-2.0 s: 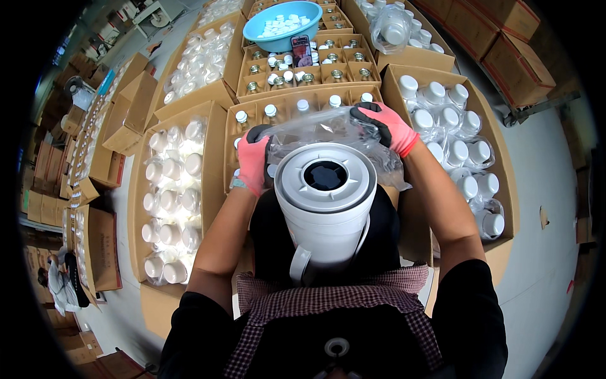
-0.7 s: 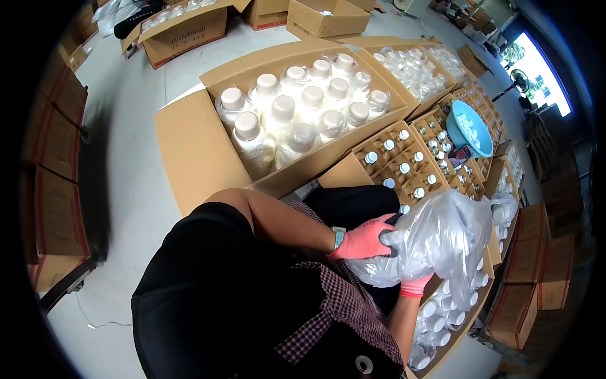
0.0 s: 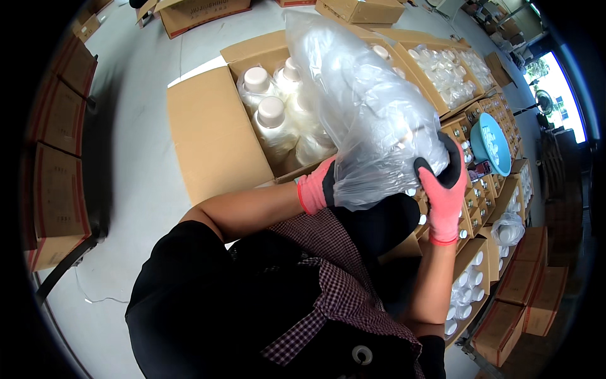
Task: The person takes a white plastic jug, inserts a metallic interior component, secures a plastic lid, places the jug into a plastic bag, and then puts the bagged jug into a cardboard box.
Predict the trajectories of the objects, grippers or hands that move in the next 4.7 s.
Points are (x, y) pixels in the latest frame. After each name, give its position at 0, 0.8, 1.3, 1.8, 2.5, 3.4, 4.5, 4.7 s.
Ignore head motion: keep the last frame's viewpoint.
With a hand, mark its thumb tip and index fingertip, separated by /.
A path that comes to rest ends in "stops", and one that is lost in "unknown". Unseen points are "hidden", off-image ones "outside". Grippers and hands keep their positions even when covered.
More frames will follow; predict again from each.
light grey plastic jug: (379, 133) (302, 160) (291, 152) stops
clear plastic bag: (365, 114) (287, 145) (291, 150) (315, 150) stops
cream plastic jug: hidden hidden hidden hidden (368, 105) (370, 239) (346, 236) (361, 239)
clear plastic bag: hidden hidden hidden hidden (409, 150) (400, 269) (448, 297) (449, 296)
beige round base lid: hidden hidden hidden hidden hidden (413, 313) (394, 303) (416, 311)
left hand: (364, 163)/(387, 160) (359, 192)/(374, 190) (328, 174)/(334, 172) (287, 133)/(283, 131) (423, 105)/(447, 86) (365, 185)/(371, 184) (353, 165)/(355, 180) (357, 180)/(341, 191)
right hand: (416, 168)/(437, 136) (302, 195)/(291, 122) (307, 158)/(298, 131) (332, 200)/(337, 185) (393, 213)/(404, 195) (403, 310)/(412, 299) (414, 324)/(431, 316) (380, 333)/(412, 321)

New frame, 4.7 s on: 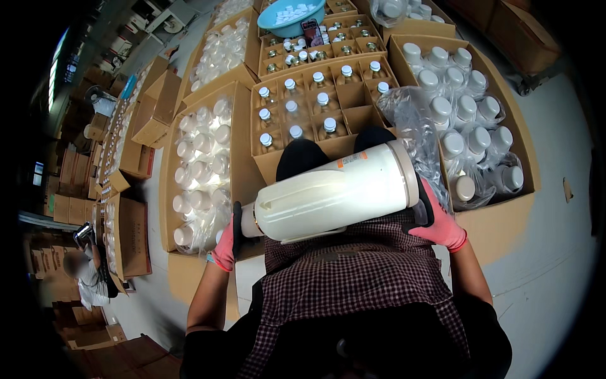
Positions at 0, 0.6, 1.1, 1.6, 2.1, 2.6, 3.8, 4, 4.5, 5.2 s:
cream plastic jug: (329, 194) (326, 139) (360, 151) (335, 152) (316, 157) (330, 164) (336, 161) stops
beige round base lid: (405, 174) (422, 135) (413, 99) (320, 104) (316, 124) (316, 115) (297, 106) (272, 112) (250, 168) (145, 178)
shiny silver flask liner: (294, 135) (294, 135) (294, 135) (294, 135) (294, 135) (294, 135) (294, 135) (294, 135) (298, 137) (204, 57)
left hand: (241, 207)/(258, 214) (248, 174)/(210, 131) (342, 176)/(323, 124) (282, 126)/(267, 107) (388, 192)/(396, 142) (323, 161)/(315, 118) (301, 123)/(284, 105) (274, 123)/(272, 115) (237, 177)/(248, 164) (181, 114)/(181, 87)
right hand: (408, 229)/(416, 182) (418, 139)/(424, 120) (405, 97)/(412, 83) (320, 107)/(320, 96) (306, 93)/(294, 97) (327, 95)/(308, 97) (301, 107)/(287, 109) (303, 115)/(313, 106) (303, 148)/(294, 141) (325, 135)/(325, 51)

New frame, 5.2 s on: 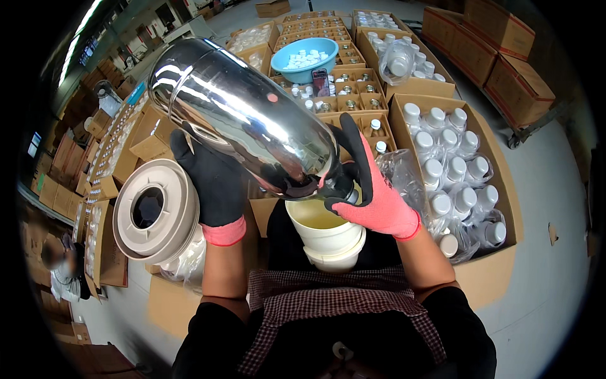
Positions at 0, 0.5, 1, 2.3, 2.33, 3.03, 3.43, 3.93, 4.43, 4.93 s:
cream plastic jug: (329, 230) (328, 212) (328, 216) (331, 209) (330, 207) (325, 215) (317, 216) (333, 207) (331, 245) (355, 223)
beige round base lid: (154, 210) (282, 197) (263, 182) (324, 162) (324, 161) (321, 164) (308, 165) (333, 163) (326, 234) (379, 174)
shiny silver flask liner: (246, 118) (360, 176) hidden hidden hidden hidden hidden hidden hidden hidden
left hand: (199, 155)/(202, 127) (290, 188)/(292, 168) (284, 180)/(281, 159) (312, 183)/(310, 158) (314, 182)/(310, 158) (306, 163)/(312, 145) (299, 147)/(309, 147) (303, 143)/(311, 139) (332, 190)/(346, 185) (338, 243)/(333, 213)
right hand: (333, 202)/(342, 122) (338, 159)/(335, 135) (302, 178)/(312, 164) (352, 175)/(341, 153) (351, 173)/(341, 153) (309, 197)/(311, 167) (297, 185)/(301, 169) (340, 164)/(341, 146) (350, 298)/(310, 281) (342, 185)/(343, 155)

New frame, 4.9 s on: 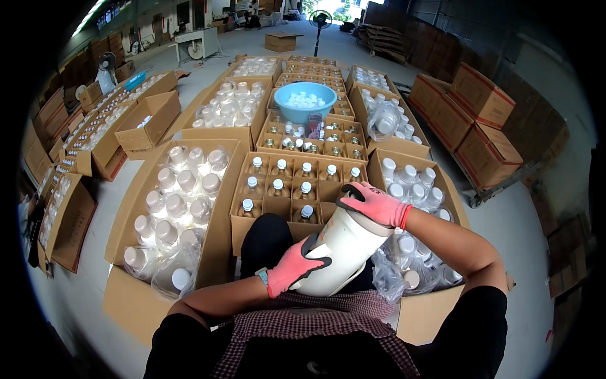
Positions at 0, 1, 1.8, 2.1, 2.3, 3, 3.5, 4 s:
cream plastic jug: (341, 251) (334, 259) (344, 263) (348, 258) (348, 264) (323, 236) (329, 233) (329, 233)
clear plastic bag: (388, 270) (388, 270) (388, 270) (388, 270) (388, 270) (388, 270) (361, 142) (337, 164)
beige round base lid: (367, 212) (370, 235) (383, 234) (382, 233) (375, 246) (331, 192) (334, 199) (334, 199)
left hand: (327, 264)/(323, 239) (318, 275)/(330, 235) (325, 272)/(336, 244) (326, 277)/(330, 239) (309, 279)/(322, 242) (309, 251)/(311, 238) (274, 165)/(267, 157) (290, 177)/(293, 168)
right hand: (343, 212)/(344, 190) (371, 277)/(346, 207) (381, 269)/(369, 194) (377, 266)/(377, 203) (391, 250)/(382, 221) (387, 168)/(391, 170) (356, 150)/(350, 140) (359, 164)/(354, 155)

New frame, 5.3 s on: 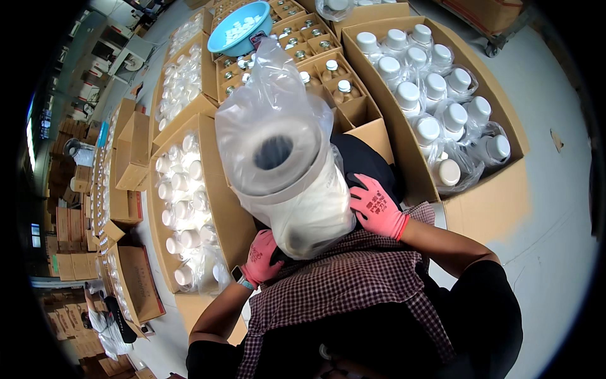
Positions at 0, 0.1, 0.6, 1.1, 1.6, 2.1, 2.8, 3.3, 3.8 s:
cream plastic jug: (298, 199) (287, 199) (397, 119) (504, 160) (472, 147) (474, 157) stops
clear plastic bag: (279, 152) (275, 149) (364, 72) (495, 160) (468, 150) (475, 158) stops
beige round base lid: (277, 156) (259, 167) (299, 35) hidden hidden hidden hidden hidden hidden
light grey plastic jug: (495, 149) (495, 149) (495, 149) (495, 149) (495, 149) (497, 152) (494, 145) (545, 93) (288, 166)
clear plastic bag: hidden hidden hidden hidden hidden (487, 146) (486, 145) (500, 113) (465, 120)
left hand: (284, 264)/(285, 236) (303, 259)/(298, 230) (339, 100)/(339, 93) (481, 178)/(485, 182) (274, 156)/(280, 150) (204, 188)/(217, 182) (216, 192)/(227, 188) (259, 148)/(271, 144) (216, 110)/(244, 91)
right hand: (358, 211)/(347, 202) (353, 217)/(345, 207) (396, 200)/(452, 162) (502, 163)/(512, 125) (466, 146)/(468, 118) (493, 153)/(494, 132) (488, 143)/(499, 131) unknown

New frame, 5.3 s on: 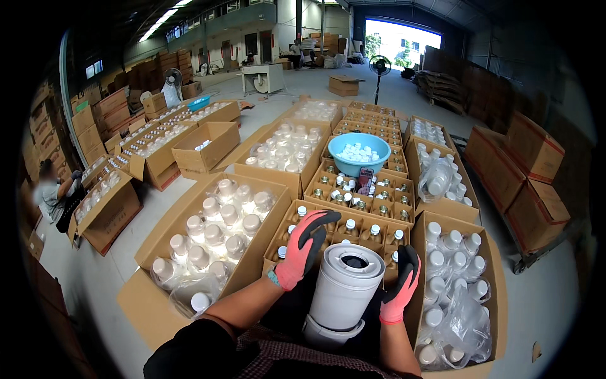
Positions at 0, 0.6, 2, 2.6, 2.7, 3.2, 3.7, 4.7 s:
light grey plastic jug: (342, 296) (342, 296) (342, 296) (342, 296) (342, 296) (340, 308) (345, 298) (347, 293)
light grey round base lid: (353, 262) (362, 218) (278, 220) (349, 221) (329, 207) (289, 238) (307, 260) (364, 251)
shiny silver flask liner: hidden hidden (352, 245) (409, 232) (409, 206) (359, 227) (353, 255) hidden
left hand: (330, 242)/(338, 220) (363, 231)/(364, 191) (277, 218)/(283, 210) (333, 218)/(350, 222) (329, 212)/(347, 205) (306, 220)/(316, 203) (322, 259)/(329, 241) (344, 266)/(353, 242)
right hand: (410, 266)/(407, 249) (376, 205)/(348, 203) (353, 252)/(351, 248) (411, 211)/(419, 200) (425, 201)/(437, 189) (370, 279)/(388, 238) (352, 269)/(344, 246) (374, 273)/(373, 253)

